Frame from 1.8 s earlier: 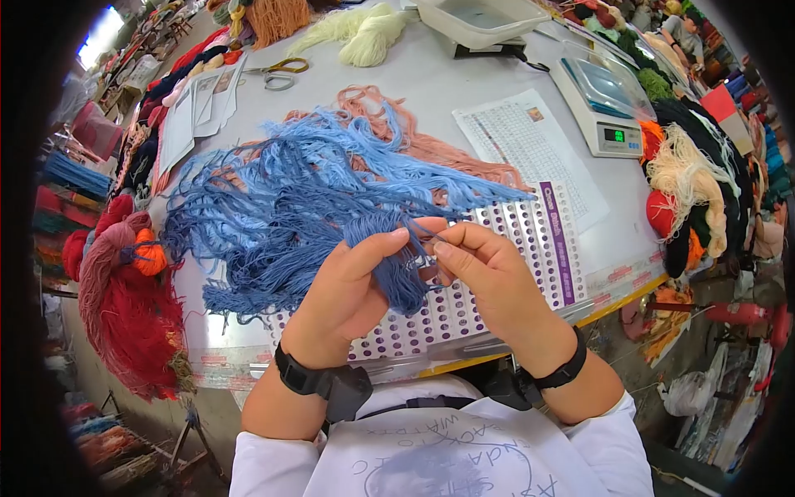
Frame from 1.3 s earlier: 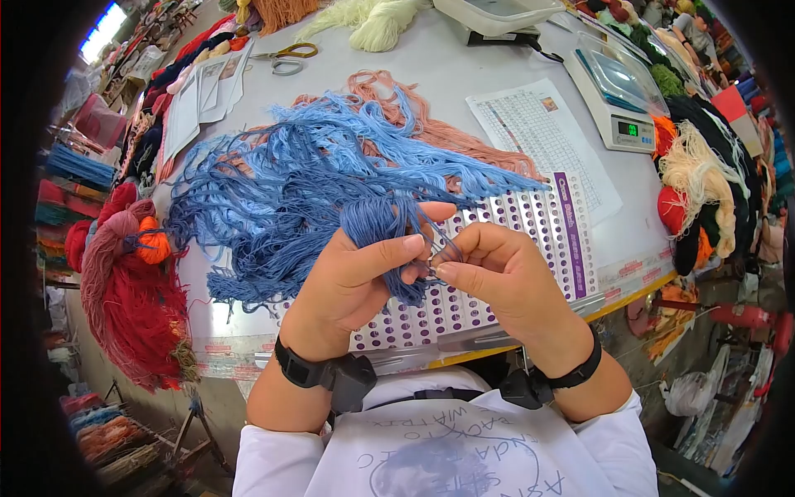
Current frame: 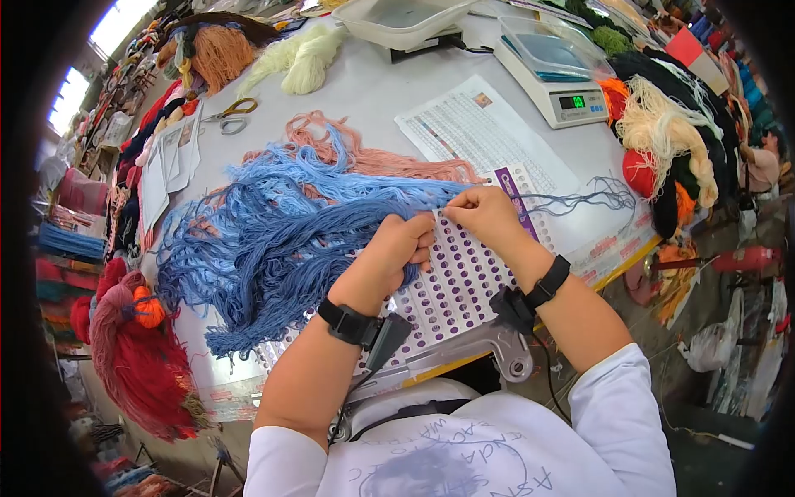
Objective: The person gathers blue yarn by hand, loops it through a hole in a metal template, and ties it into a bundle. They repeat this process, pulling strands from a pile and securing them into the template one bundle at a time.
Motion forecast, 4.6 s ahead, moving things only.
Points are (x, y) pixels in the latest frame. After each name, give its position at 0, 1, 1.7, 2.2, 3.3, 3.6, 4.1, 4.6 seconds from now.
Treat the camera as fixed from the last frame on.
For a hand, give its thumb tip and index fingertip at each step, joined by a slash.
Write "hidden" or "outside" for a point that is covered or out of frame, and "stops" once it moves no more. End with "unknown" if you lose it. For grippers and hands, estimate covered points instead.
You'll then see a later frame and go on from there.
dark blue yarn bundle: (338, 231) (351, 221) (245, 237) (285, 241) (270, 263) (271, 264) (260, 255) (228, 229)
dark blue yarn strand: (547, 203) (545, 211) (405, 212) hidden hidden hidden hidden hidden
dark blue yarn strand: hidden hidden hidden hidden (320, 275) (323, 279) (527, 188) (543, 191)
left hand: (436, 225)/(442, 227) (350, 181)/(352, 174) (203, 193)/(204, 194) (301, 225)/(354, 204) (296, 263)/(341, 246) (298, 261)/(338, 241) (188, 246)/(207, 215) (277, 184)/(296, 168)
right hand: (449, 213)/(453, 213) (462, 212)/(464, 207) (464, 215)/(455, 204) (336, 270)/(336, 250) (340, 286)/(332, 284) (328, 311)/(335, 296) (603, 180)/(597, 188) (644, 147)/(629, 136)

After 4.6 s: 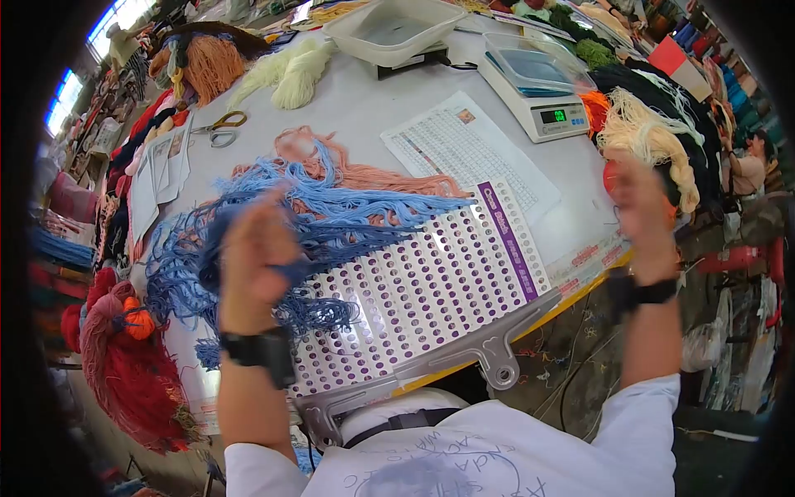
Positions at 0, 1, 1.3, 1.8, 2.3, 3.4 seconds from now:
dark blue yarn bundle: (221, 242) (343, 233) (354, 226) (358, 243) (275, 246) (291, 268)
dark blue yarn strand: (523, 205) (546, 208) (541, 225) (434, 218) (381, 227) hidden
left hand: (269, 199)/(287, 183) (419, 214)/(418, 224) (341, 182)/(350, 183) (357, 201)/(352, 208) (257, 199)/(280, 178) (318, 268)/(366, 248)
right hand: (622, 158)/(608, 148) (458, 230)/(449, 222) (462, 227)/(460, 222) (463, 228)/(453, 211) (426, 228)/(424, 214) (353, 278)/(343, 274)

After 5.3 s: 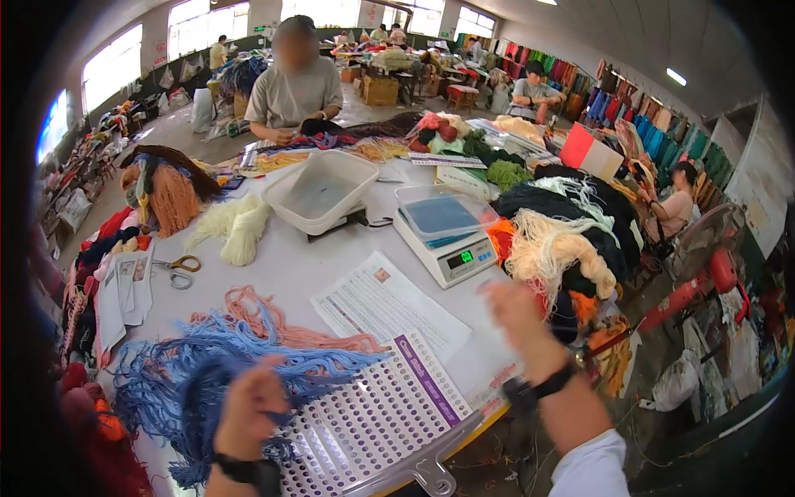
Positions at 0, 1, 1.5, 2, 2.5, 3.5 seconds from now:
dark blue yarn bundle: (209, 379) (306, 376) (298, 382) (282, 377) (300, 374) (261, 410)
dark blue yarn strand: hidden (466, 347) (472, 346) (465, 369) (453, 363) hidden
left hand: (260, 370)/(273, 361) (368, 377)/(368, 376) (375, 370)/(375, 375) (267, 342)/(274, 345) (359, 373)/(358, 369) (278, 402)/(311, 395)
right hand: (491, 294)/(485, 296) (378, 365)/(381, 365) (385, 374)/(381, 371) (392, 370)/(394, 369) (386, 370)/(380, 360) (295, 425)/(294, 420)

